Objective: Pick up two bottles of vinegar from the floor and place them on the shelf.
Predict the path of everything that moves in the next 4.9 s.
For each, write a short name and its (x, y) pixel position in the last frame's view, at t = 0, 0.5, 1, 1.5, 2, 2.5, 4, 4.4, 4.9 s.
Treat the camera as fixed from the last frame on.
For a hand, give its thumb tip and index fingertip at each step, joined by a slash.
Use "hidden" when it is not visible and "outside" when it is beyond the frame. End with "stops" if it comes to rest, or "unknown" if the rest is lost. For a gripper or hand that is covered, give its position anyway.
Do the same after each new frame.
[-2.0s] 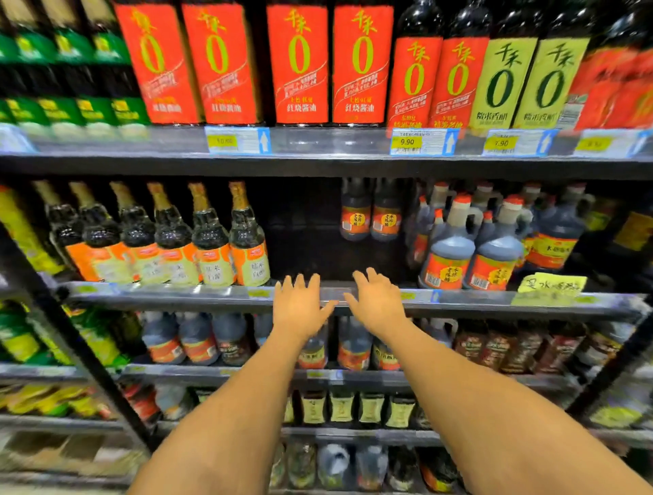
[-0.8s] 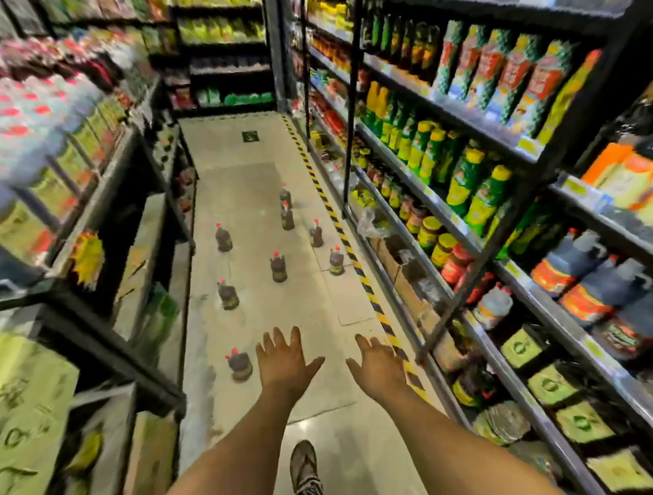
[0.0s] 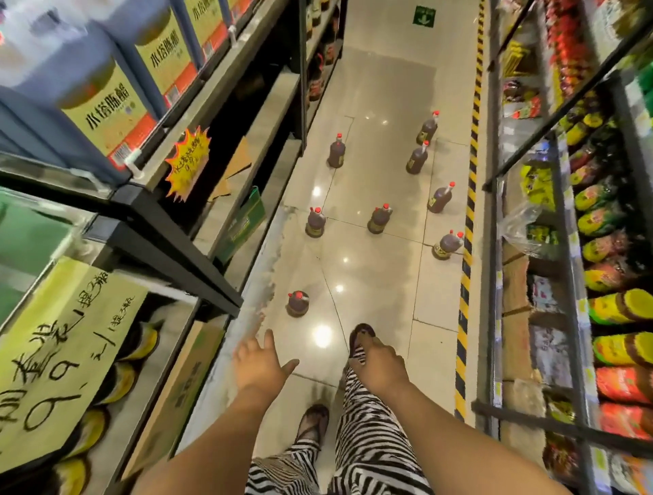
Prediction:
vinegar jug with red cap and yellow label: (298, 303) (298, 303) (298, 303) (298, 303) (298, 294) (293, 276) (377, 214) (437, 222) outside
vinegar jug with red cap and yellow label: (315, 223) (315, 223) (315, 223) (315, 223) (315, 223) (315, 223) (455, 189) (556, 261) outside
left hand: (297, 354)/(267, 326) (325, 267)/(291, 257) (314, 284)/(289, 278) (313, 306)/(284, 287) (311, 298)/(293, 286) (304, 277)/(289, 270) (393, 189)/(377, 200) (464, 212)/(451, 203) outside
right hand: (351, 356)/(360, 333) (364, 258)/(367, 247) (333, 269)/(339, 258) (307, 267)/(312, 255) (320, 257)/(325, 248) (310, 239)/(324, 228) (443, 212)/(443, 203) (521, 269)/(521, 270) outside

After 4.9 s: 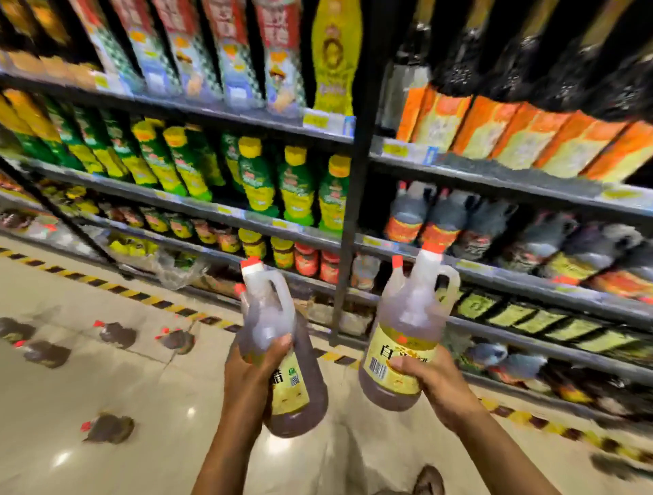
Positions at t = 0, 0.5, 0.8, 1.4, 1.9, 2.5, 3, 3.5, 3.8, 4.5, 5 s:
vinegar jug with red cap and yellow label: (280, 355) outside outside outside outside outside outside (652, 88) (652, 86) (643, 85) (640, 90)
vinegar jug with red cap and yellow label: (406, 332) outside outside outside outside outside outside outside outside outside outside
left hand: (294, 341)/(278, 323) outside/(631, 245) outside outside outside outside/(626, 112) outside/(626, 116) outside/(610, 102) outside/(611, 100) (649, 103)/(602, 92) outside/(616, 116)
right hand: (395, 370)/(392, 336) outside outside outside outside outside outside outside outside outside outside

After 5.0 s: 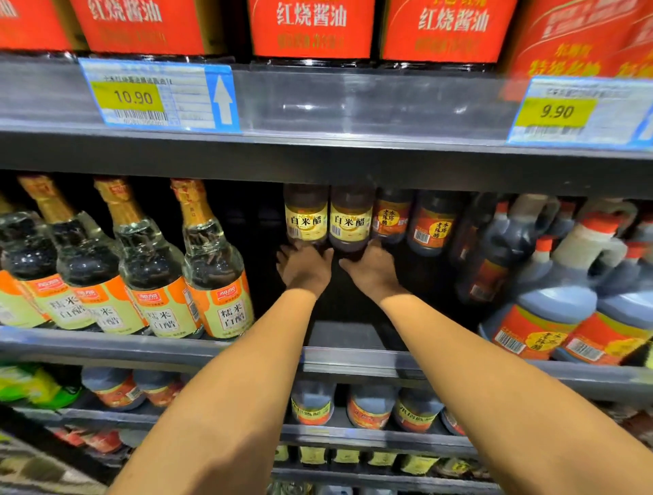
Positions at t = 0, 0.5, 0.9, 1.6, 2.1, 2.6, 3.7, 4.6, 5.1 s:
left hand: (329, 250)/(294, 238) (293, 360)/(253, 316) outside unknown
right hand: (342, 260)/(361, 245) (298, 369)/(310, 316) outside outside outside outside outside outside outside

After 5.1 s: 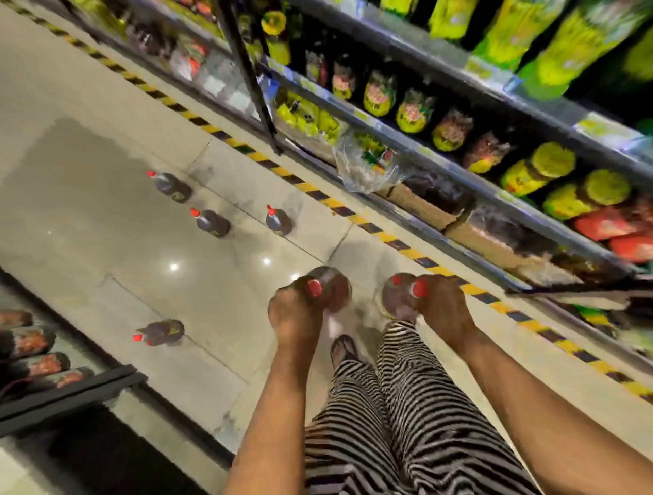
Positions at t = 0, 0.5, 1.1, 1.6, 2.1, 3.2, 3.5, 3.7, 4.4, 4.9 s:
vinegar jug with red cap and yellow label: (329, 289) (487, 368) outside outside outside hidden hidden hidden hidden hidden
vinegar jug with red cap and yellow label: (400, 296) (562, 427) outside outside outside hidden hidden hidden hidden hidden
left hand: (324, 285)/(313, 290) (534, 370)/(492, 362) outside outside outside unknown
right hand: (402, 294)/(402, 295) (579, 425)/(607, 449) outside outside outside unknown

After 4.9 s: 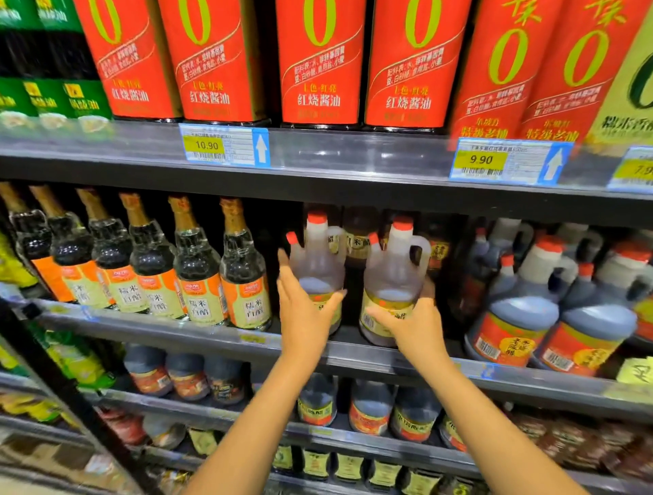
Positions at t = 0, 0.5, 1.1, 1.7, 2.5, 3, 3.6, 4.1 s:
vinegar jug with red cap and yellow label: (317, 276) (317, 258) (318, 245) (319, 247) (320, 242) (320, 242) hidden hidden
vinegar jug with red cap and yellow label: (392, 286) (370, 263) (364, 252) (364, 254) (365, 249) (365, 249) hidden hidden
left hand: (344, 290)/(285, 253) (334, 274)/(296, 247) (331, 258)/(303, 229) (334, 257)/(299, 231) (310, 315)/(280, 286) outside outside outside
right hand: (368, 306)/(401, 289) (352, 280)/(384, 267) (347, 266)/(369, 252) (349, 265)/(372, 249) (311, 333)/(331, 308) outside/(158, 457) outside outside

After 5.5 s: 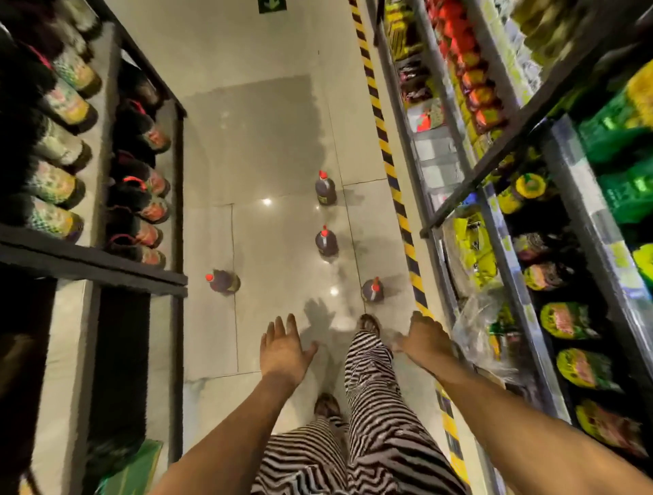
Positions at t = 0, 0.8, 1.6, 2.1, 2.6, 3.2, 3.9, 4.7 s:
vinegar jug with red cap and yellow label: (326, 242) (326, 242) (333, 253) (357, 245) (382, 269) outside outside hidden
vinegar jug with red cap and yellow label: (372, 290) (372, 290) (369, 294) (393, 286) (384, 352) outside outside hidden
left hand: (316, 335)/(287, 311) (334, 250)/(319, 249) (339, 242)/(330, 251) (373, 220)/(363, 241) (415, 263)/(386, 273) outside unknown
right hand: (390, 328)/(414, 318) (370, 288)/(384, 294) (370, 284)/(369, 292) (412, 263)/(401, 273) (424, 332)/(387, 356) outside unknown

